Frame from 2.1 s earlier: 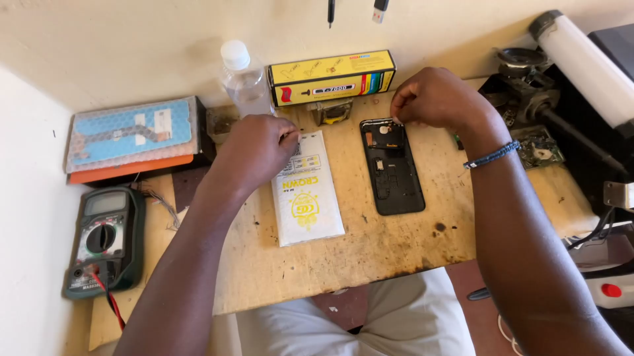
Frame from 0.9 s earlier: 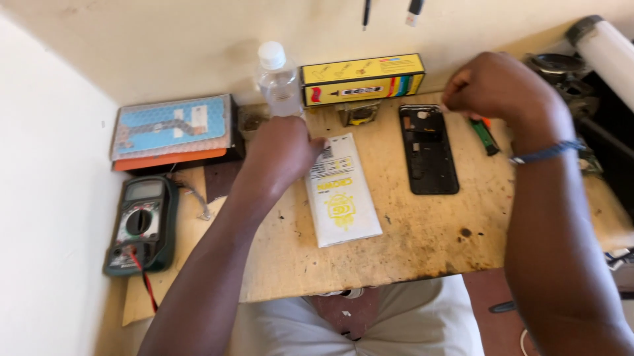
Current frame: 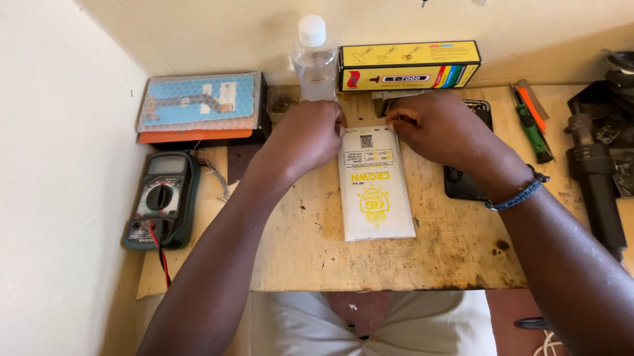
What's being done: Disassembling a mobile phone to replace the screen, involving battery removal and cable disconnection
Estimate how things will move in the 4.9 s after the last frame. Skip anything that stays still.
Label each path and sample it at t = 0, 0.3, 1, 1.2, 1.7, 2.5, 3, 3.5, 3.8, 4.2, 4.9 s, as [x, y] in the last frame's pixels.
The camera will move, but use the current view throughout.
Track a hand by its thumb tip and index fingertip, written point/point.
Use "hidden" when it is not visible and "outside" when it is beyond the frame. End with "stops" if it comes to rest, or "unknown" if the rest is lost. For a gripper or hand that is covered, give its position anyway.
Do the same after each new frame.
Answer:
white Crown LCD packaging sleeve: [374, 184] [378, 190] [363, 69] [352, 24] [373, 23] [375, 51] [373, 41] [361, 36] [365, 20] [331, 53] [275, 41]
opened phone with yellow-edged battery: hidden hidden hidden hidden hidden hidden [473, 49] [470, 51] [489, 76] [438, 99] [388, 90]
left hand: [338, 133]/[340, 136] [366, 134]/[351, 153] [284, 15]/[295, 48] outside/[268, 38] [264, 14]/[288, 38] [296, 19]/[299, 46] [287, 15]/[294, 41] [272, 13]/[283, 22] [281, 18]/outside [264, 16]/outside [181, 17]/outside
right hand: [394, 121]/[388, 121] [392, 127]/[386, 125] [448, 74]/[442, 59] [455, 77]/[452, 69] [449, 64]/[457, 65] [449, 77]/[440, 64] [462, 60]/[449, 50] [451, 63]/[472, 60] [438, 71]/[482, 57] [403, 90]/[439, 70] [414, 112]/[396, 60]

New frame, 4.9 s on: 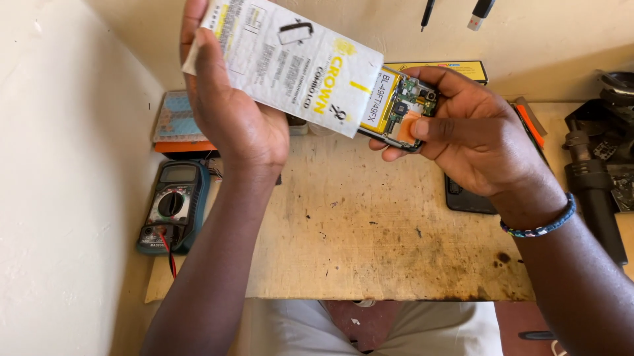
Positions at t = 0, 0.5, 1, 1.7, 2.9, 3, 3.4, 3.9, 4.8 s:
white Crown LCD packaging sleeve: [287, 62] [256, 73] [321, 189] [371, 199] [382, 198] stops
opened phone with yellow-edged battery: [390, 106] [418, 110] [465, 113] [408, 173] [363, 181] [363, 180] [374, 185] stops
left hand: [202, 40]/outside [165, 16]/[175, 2] [347, 127]/[349, 117] [369, 159]/[368, 147] [343, 145]/[336, 163] [365, 164]/[343, 164] [352, 171]/[346, 167] [351, 171]/[352, 165] [356, 170]/[357, 168]
right hand: [414, 127]/[397, 79] [497, 100]/[464, 60] [537, 70]/[480, 35] [420, 117]/[396, 108] [399, 169]/[409, 158] [404, 167]/[409, 159] [360, 256]/[368, 260] [360, 259]/[370, 261] [356, 242]/[374, 244]

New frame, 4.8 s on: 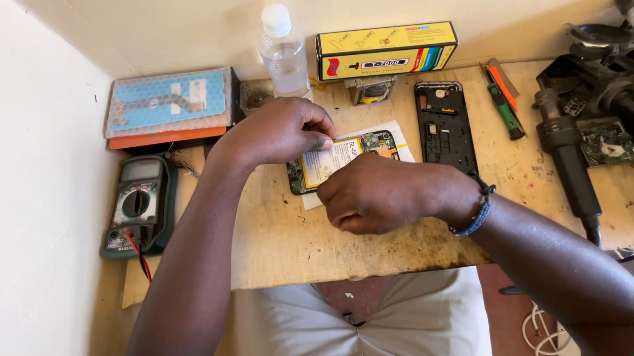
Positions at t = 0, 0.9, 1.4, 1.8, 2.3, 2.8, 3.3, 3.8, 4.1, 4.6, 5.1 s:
left hand: [329, 147]/[330, 146] [329, 141]/[330, 137] [337, 136]/[342, 142] [333, 131]/[346, 139] [353, 135]/[354, 141] [365, 140]/[355, 142] [370, 134]/[364, 140] [358, 139]/[372, 143] [348, 142]/[370, 142] [355, 146]/[366, 146] [358, 146]/[367, 146]
right hand: [334, 222]/[352, 222] [338, 133]/[341, 134] [557, 29]/[545, 21] [474, 75]/[462, 70] [382, 130]/[381, 134] [378, 131]/[377, 135] [384, 137]/[386, 137] [388, 134]/[377, 140] [387, 137]/[374, 144] stops

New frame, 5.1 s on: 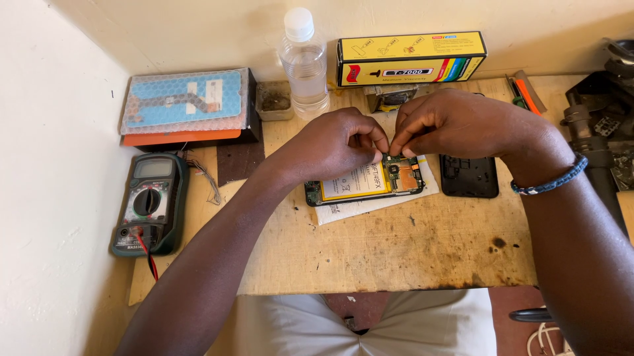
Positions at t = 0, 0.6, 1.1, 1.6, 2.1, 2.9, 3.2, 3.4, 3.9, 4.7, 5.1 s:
clear bubble wrap sleeve: [184, 102] [184, 102] [184, 102] [184, 102] [184, 102] [184, 102] [184, 102] [184, 102] [196, 101] [210, 110] [212, 85]
blue-backed replacement screen: [183, 99] [183, 99] [183, 99] [183, 99] [183, 99] [183, 99] [183, 99] [183, 99] [198, 98] [215, 107] [218, 81]
left hand: [376, 156]/[386, 155] [378, 154]/[386, 157] [379, 157]/[386, 157] [380, 156]/[383, 153] [380, 149]/[384, 153] [351, 157]/[365, 145] [335, 140]/[348, 135] [305, 120]/[312, 114] [200, 146]/[195, 61] [220, 157]/[219, 82] [236, 132]/[227, 49]
right hand: [406, 150]/[392, 158] [409, 152]/[393, 159] [411, 154]/[385, 159] [405, 159]/[389, 166] [423, 162]/[396, 174] [446, 120]/[421, 118] [428, 124]/[409, 123] [419, 126]/[403, 123] [407, 122]/[389, 120] [382, 131]/[367, 124] [377, 109]/[363, 106]

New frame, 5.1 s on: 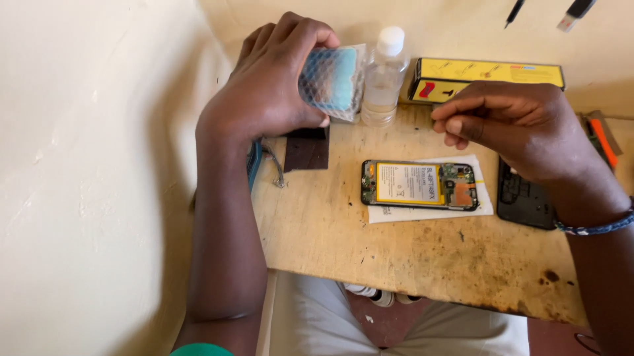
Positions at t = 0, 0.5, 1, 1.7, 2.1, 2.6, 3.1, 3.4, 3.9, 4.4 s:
clear bubble wrap sleeve: [315, 81] [404, 70] [417, 72] [408, 66] [337, 31] [282, 95] [278, 98] stops
blue-backed replacement screen: [319, 79] [407, 69] [419, 71] [435, 65] [514, 27] [498, 42] [427, 49] [405, 52] [410, 57] [406, 62]
left hand: [319, 125]/[331, 55] [421, 113]/[433, 22] [434, 116]/[449, 19] [428, 109]/[443, 13] [340, 95]/outside [256, 118]/[285, 74] [450, 137]/outside [428, 125]/outside [434, 123]/[442, 5] [431, 127]/[446, 28]
right hand: [450, 122]/[437, 118] [471, 78]/[465, 78] [476, 72]/[483, 72] [493, 63]/[479, 58] [590, 26]/[598, 35] [579, 37]/[584, 44] [501, 83]/[483, 64] [508, 59]/[483, 72] [458, 108]/[460, 83] [462, 108]/[471, 97]

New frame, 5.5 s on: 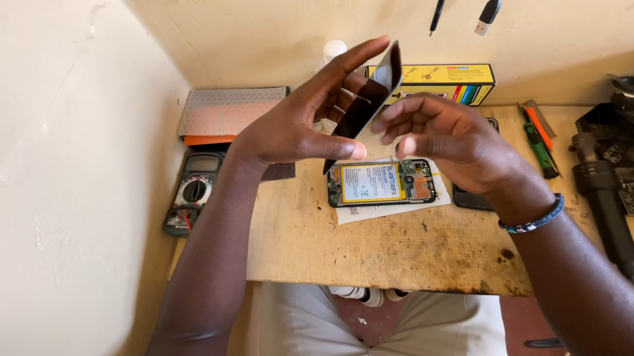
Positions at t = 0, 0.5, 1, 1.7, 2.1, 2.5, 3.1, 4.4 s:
opened phone with yellow-edged battery: [381, 183] [378, 184] [371, 192] [384, 156] [376, 169] [382, 167] stops
left hand: [366, 152]/[383, 44] [359, 152]/[381, 59] [358, 153]/[384, 61] [353, 149]/[376, 57] [353, 152]/[380, 67] [352, 152]/[381, 67] [351, 146]/[374, 63] [347, 142]/[371, 59]
right hand: [402, 148]/[386, 120] [388, 217]/[369, 162] [370, 225]/[363, 172] [387, 180]/[389, 156] [386, 191]/[380, 169] [449, 174]/[441, 163] [441, 113]/[435, 115] [423, 214]/[429, 200]

